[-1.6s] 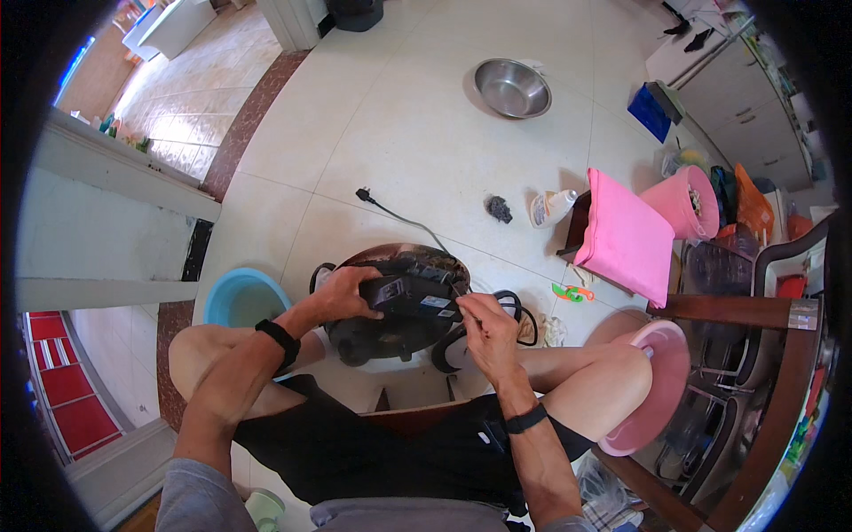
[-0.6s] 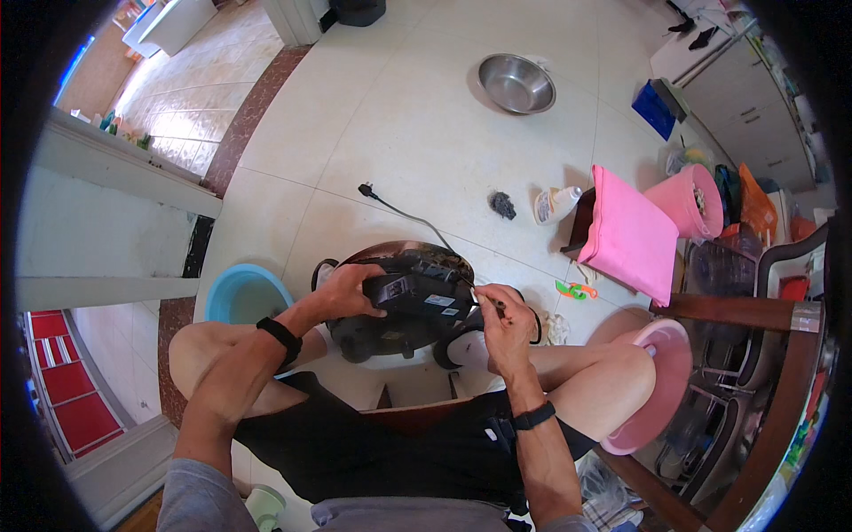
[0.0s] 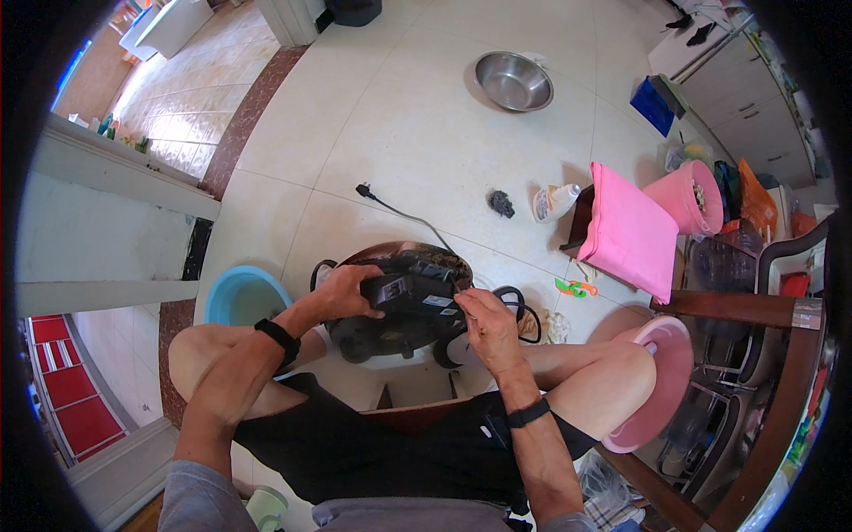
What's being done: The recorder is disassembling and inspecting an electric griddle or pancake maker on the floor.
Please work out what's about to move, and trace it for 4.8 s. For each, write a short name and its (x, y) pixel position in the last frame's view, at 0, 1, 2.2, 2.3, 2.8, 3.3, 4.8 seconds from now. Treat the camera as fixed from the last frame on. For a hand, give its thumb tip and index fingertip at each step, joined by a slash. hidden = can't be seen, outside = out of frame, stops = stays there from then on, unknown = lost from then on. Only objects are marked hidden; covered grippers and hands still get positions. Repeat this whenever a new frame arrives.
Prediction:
thin flat metal tool: (459, 298) (489, 284) (475, 297) (477, 296) (478, 294) (481, 287) (477, 306)
right hand: (469, 310)/(460, 296) (488, 285)/(483, 282) (470, 296)/(466, 285) (469, 294)/(466, 285) (469, 290)/(467, 286) (478, 282)/(474, 282) (467, 297)/(467, 289)

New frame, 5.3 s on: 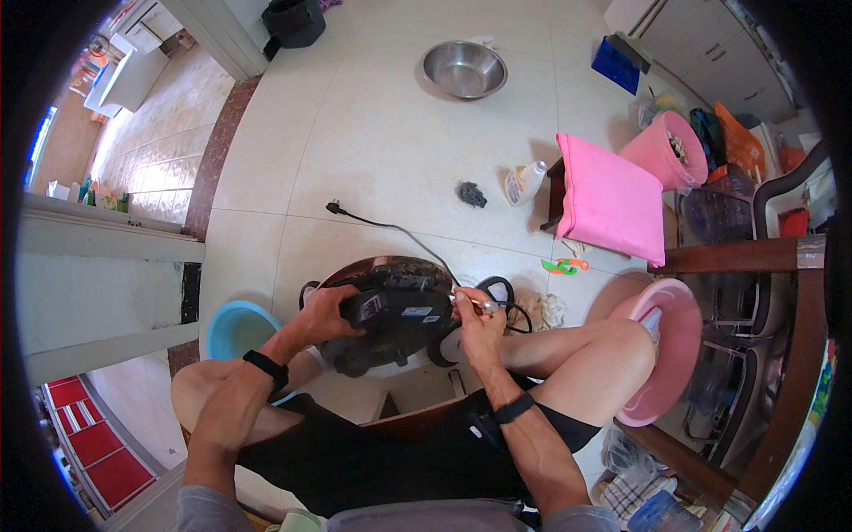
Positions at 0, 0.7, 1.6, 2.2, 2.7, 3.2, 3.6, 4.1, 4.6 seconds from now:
black and rose electric griddle with cord: (385, 313) (388, 316) (392, 319) (394, 328) (395, 336) (394, 335) (390, 324) (405, 322) (408, 326)
thin flat metal tool: (470, 302) (468, 305) (479, 312) (491, 322) (492, 325) (492, 330) (491, 318) (491, 306) (490, 299)
left hand: (358, 331)/(359, 302) (363, 337)/(362, 307) (369, 342)/(369, 312) (372, 353)/(372, 331) (371, 357)/(374, 338) (370, 357)/(373, 340) (378, 344)/(383, 317) (409, 333)/(403, 309) (425, 330)/(422, 319)
right hand: (458, 295)/(455, 290) (459, 302)/(455, 296) (471, 306)/(467, 303) (495, 318)/(489, 318) (497, 327)/(495, 325) (498, 328)/(493, 327) (504, 316)/(500, 313) (505, 306)/(500, 302) (499, 300)/(497, 297)

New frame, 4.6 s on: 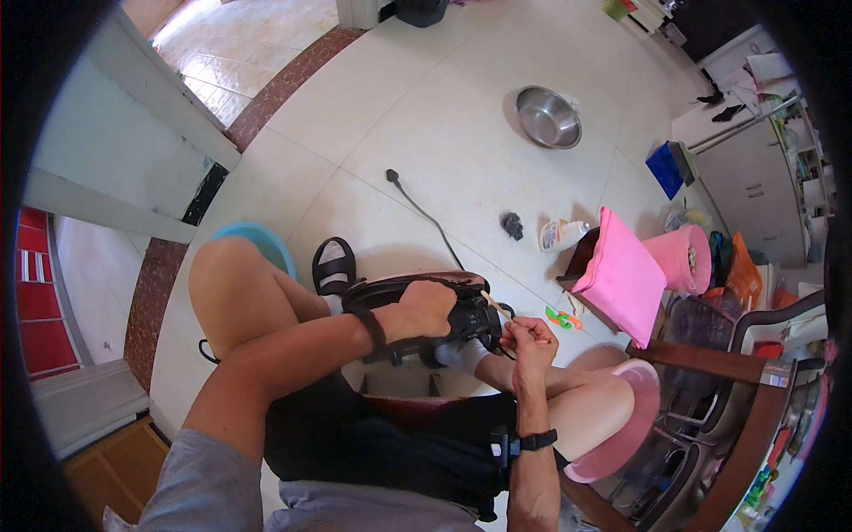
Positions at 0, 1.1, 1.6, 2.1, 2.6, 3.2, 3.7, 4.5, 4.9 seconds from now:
right hand: (517, 321)/(515, 319) (500, 308)/(496, 306) (502, 309)/(497, 306) (507, 314)/(500, 313) (499, 312)/(493, 310) (508, 316)/(503, 313) (509, 318)/(507, 314) (502, 326)/(500, 323) (511, 332)/(510, 332)

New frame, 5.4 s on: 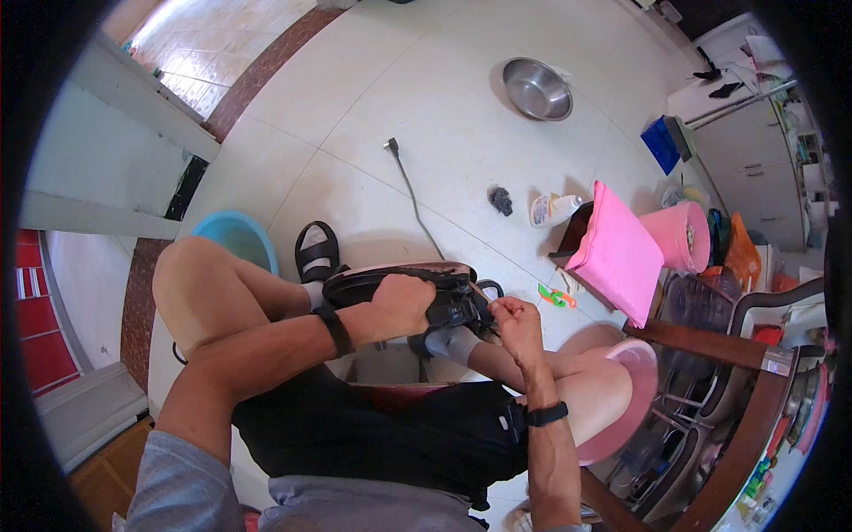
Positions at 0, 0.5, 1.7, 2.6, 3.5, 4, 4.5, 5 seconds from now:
black and rose electric griddle with cord: (405, 297) (405, 295) (399, 270) (411, 274) stops
thin flat metal tool: (489, 303) (484, 299) (488, 275) (501, 307) (494, 294) (492, 291) (490, 289) (485, 286)
left hand: (421, 319)/(419, 299) (406, 319)/(406, 296) (370, 290)/(380, 264) (391, 299)/(399, 281) (393, 301)/(396, 281) (394, 304)/(396, 287) stops
right hand: (493, 304)/(490, 306) (492, 300)/(484, 305) (489, 281)/(482, 286) (505, 313)/(500, 309) (495, 307)/(495, 298) (496, 305)/(496, 297) (493, 302)/(494, 294) (489, 301)/(489, 298)

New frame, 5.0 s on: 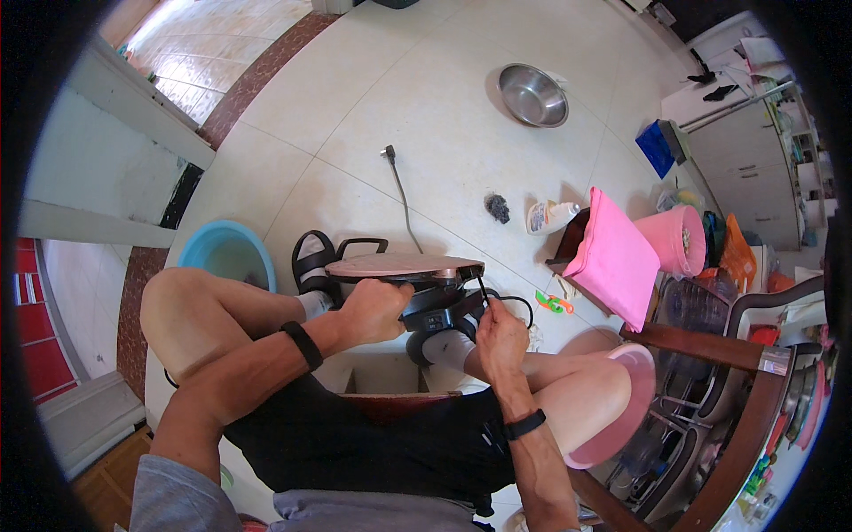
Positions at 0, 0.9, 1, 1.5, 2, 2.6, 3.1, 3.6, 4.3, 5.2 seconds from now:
black and rose electric griddle with cord: (410, 286) (407, 288) (402, 285) (398, 283) (391, 279) (385, 278) (371, 273) (375, 275) (379, 280) (404, 282)
thin flat metal tool: (485, 295) (481, 298) (477, 295) (475, 292) (468, 286) (454, 285) (413, 281) (450, 266) (450, 258) (473, 280)
left hand: (396, 321)/(397, 303) (395, 325)/(394, 307) (393, 324)/(393, 306) (390, 328)/(390, 301) (385, 319)/(384, 296) (367, 308)/(372, 284) (354, 307)/(355, 280) (361, 304)/(360, 278) (372, 307)/(375, 284) (371, 308)/(391, 280)
right hand: (489, 310)/(489, 307) (485, 312)/(486, 313) (482, 308)/(482, 310) (483, 304)/(480, 304) (474, 296)/(472, 294) (459, 290)/(455, 282) (422, 287)/(416, 282) (449, 269)/(444, 275) (445, 262)/(440, 267) (467, 284)/(462, 294)

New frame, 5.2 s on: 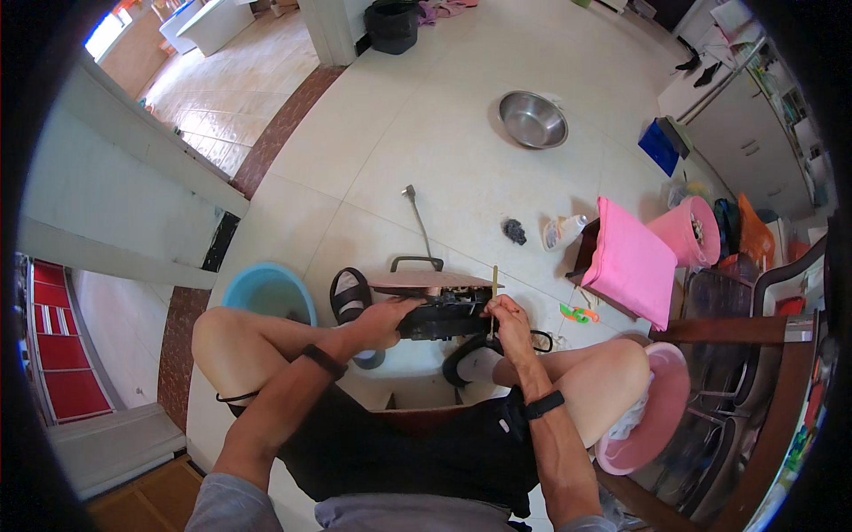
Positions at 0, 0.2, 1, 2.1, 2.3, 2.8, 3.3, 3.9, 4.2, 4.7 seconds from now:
thin flat metal tool: (494, 298) (487, 301) (477, 307) (467, 303) (467, 303) (469, 297) (448, 298) (440, 290) stops
left hand: (403, 331)/(420, 304) (406, 334)/(422, 314) (430, 302)/(414, 313) (427, 298)/(407, 309) (428, 295)/(408, 307) (426, 284)/(412, 287) (426, 285)/(414, 278) (428, 289)/(416, 283) (434, 290)/(414, 293) (440, 293)/(418, 297)
right hand: (488, 301)/(485, 311) (485, 304)/(483, 314) (477, 310)/(473, 318) (464, 314)/(466, 327) (465, 314)/(469, 327) (474, 312)/(475, 312) (460, 311)/(457, 306) (455, 294)/(447, 291) (439, 286)/(433, 283) (448, 287)/(445, 287)

